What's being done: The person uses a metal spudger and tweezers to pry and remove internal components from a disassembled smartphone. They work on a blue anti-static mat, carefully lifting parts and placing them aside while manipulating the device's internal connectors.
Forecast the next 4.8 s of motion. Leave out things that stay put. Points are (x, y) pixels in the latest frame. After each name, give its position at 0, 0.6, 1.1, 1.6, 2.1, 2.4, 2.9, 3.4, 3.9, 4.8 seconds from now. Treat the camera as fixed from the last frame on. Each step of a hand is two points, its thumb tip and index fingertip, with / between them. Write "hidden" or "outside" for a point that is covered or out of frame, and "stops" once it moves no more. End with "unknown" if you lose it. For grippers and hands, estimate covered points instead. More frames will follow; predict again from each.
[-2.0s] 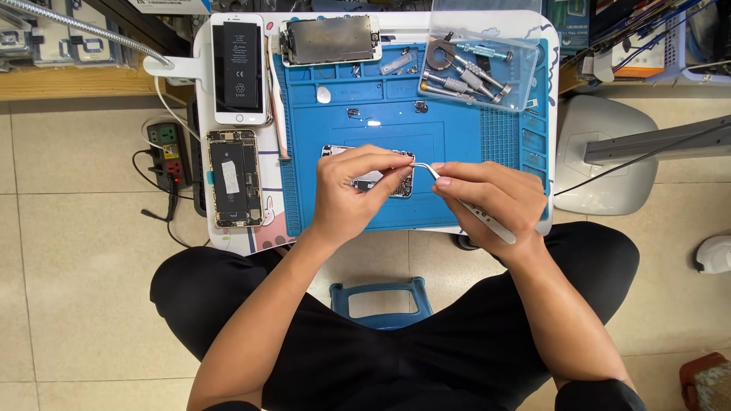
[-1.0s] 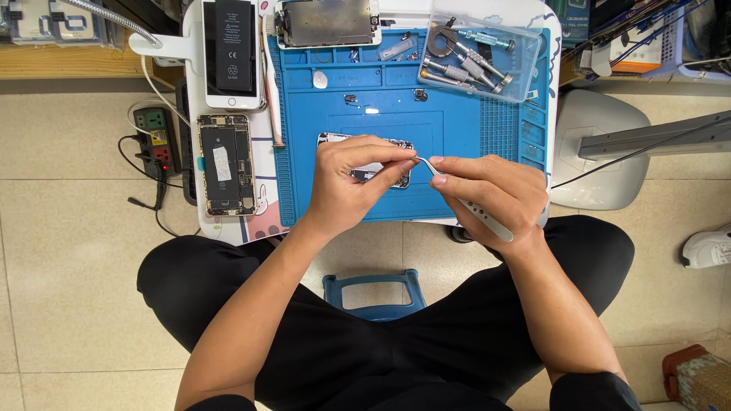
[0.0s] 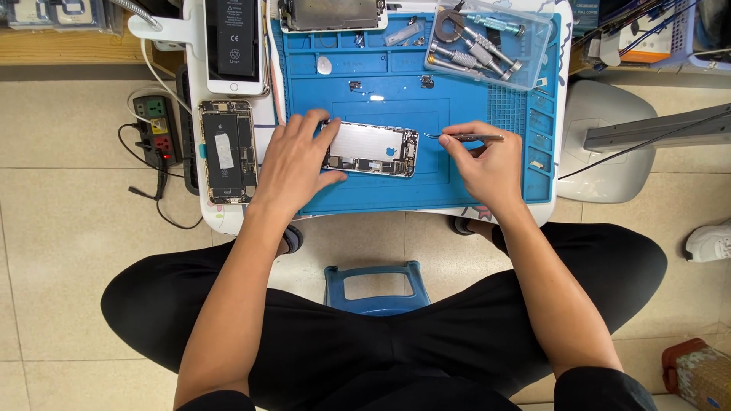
open white smartphone housing: (369, 150) (369, 153) (374, 128) (391, 127) (389, 121) (386, 120) (388, 122) stops
curved metal tweezers: (466, 137) (473, 136) (469, 139) (440, 150) (433, 145) (431, 145) stops
left hand: (334, 179)/(337, 123) (335, 170)/(338, 129) (362, 113)/(347, 71) (402, 133)/(396, 118) (398, 130)/(387, 107) (396, 126)/(391, 118) (398, 129)/(392, 113) (398, 130)/(393, 117) stops
right hand: (445, 139)/(443, 131) (447, 134)/(447, 128) (440, 135)/(440, 134) (418, 152)/(417, 151) (412, 145)/(411, 146) stops

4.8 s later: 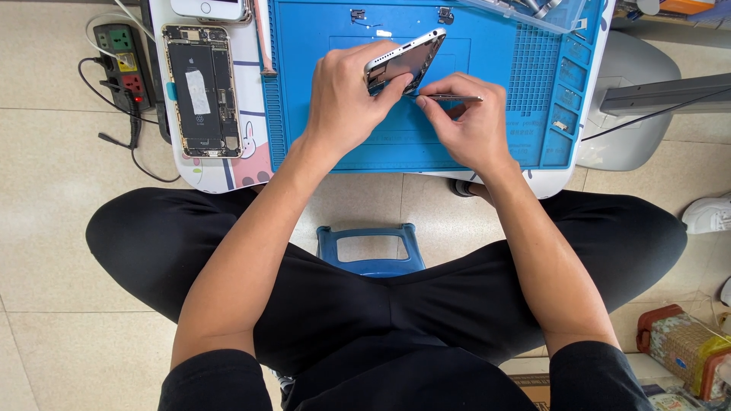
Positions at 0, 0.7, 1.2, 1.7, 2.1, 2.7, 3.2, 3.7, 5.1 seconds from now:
open white smartphone housing: (405, 64) (407, 65) (409, 64) (408, 64) (409, 65) (409, 63) (403, 61) (398, 58) (390, 46)
curved metal tweezers: (447, 97) (445, 99) (452, 92) (447, 92) (445, 92) (447, 91) (502, 119) (507, 126) (507, 126)
gray precision screwdriver: outside outside outside outside outside outside outside outside (463, 59)
right hand: (423, 94)/(419, 96) (423, 95)/(419, 95) (426, 89)/(426, 92) (424, 86)/(425, 91) (425, 86)/(424, 91) (430, 86)/(431, 90) (511, 110)/(492, 105) (542, 24)/(537, 14) (456, 49)/(463, 23)

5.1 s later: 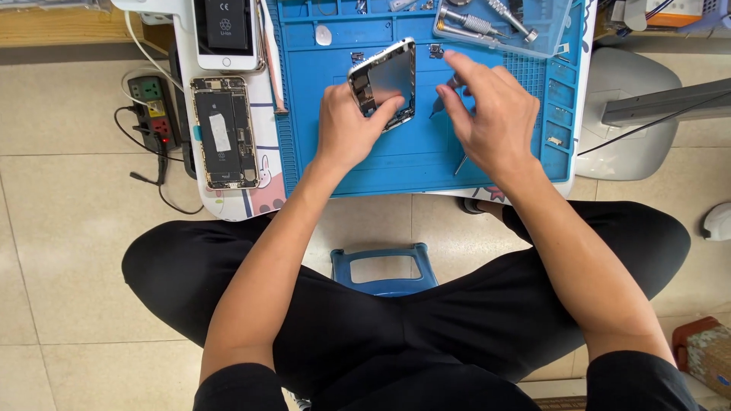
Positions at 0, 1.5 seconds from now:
open white smartphone housing: (385, 83) (400, 74)
gray precision screwdriver: (448, 91) (435, 101)
right hand: (443, 82)/(446, 61) (424, 113)/(455, 88)

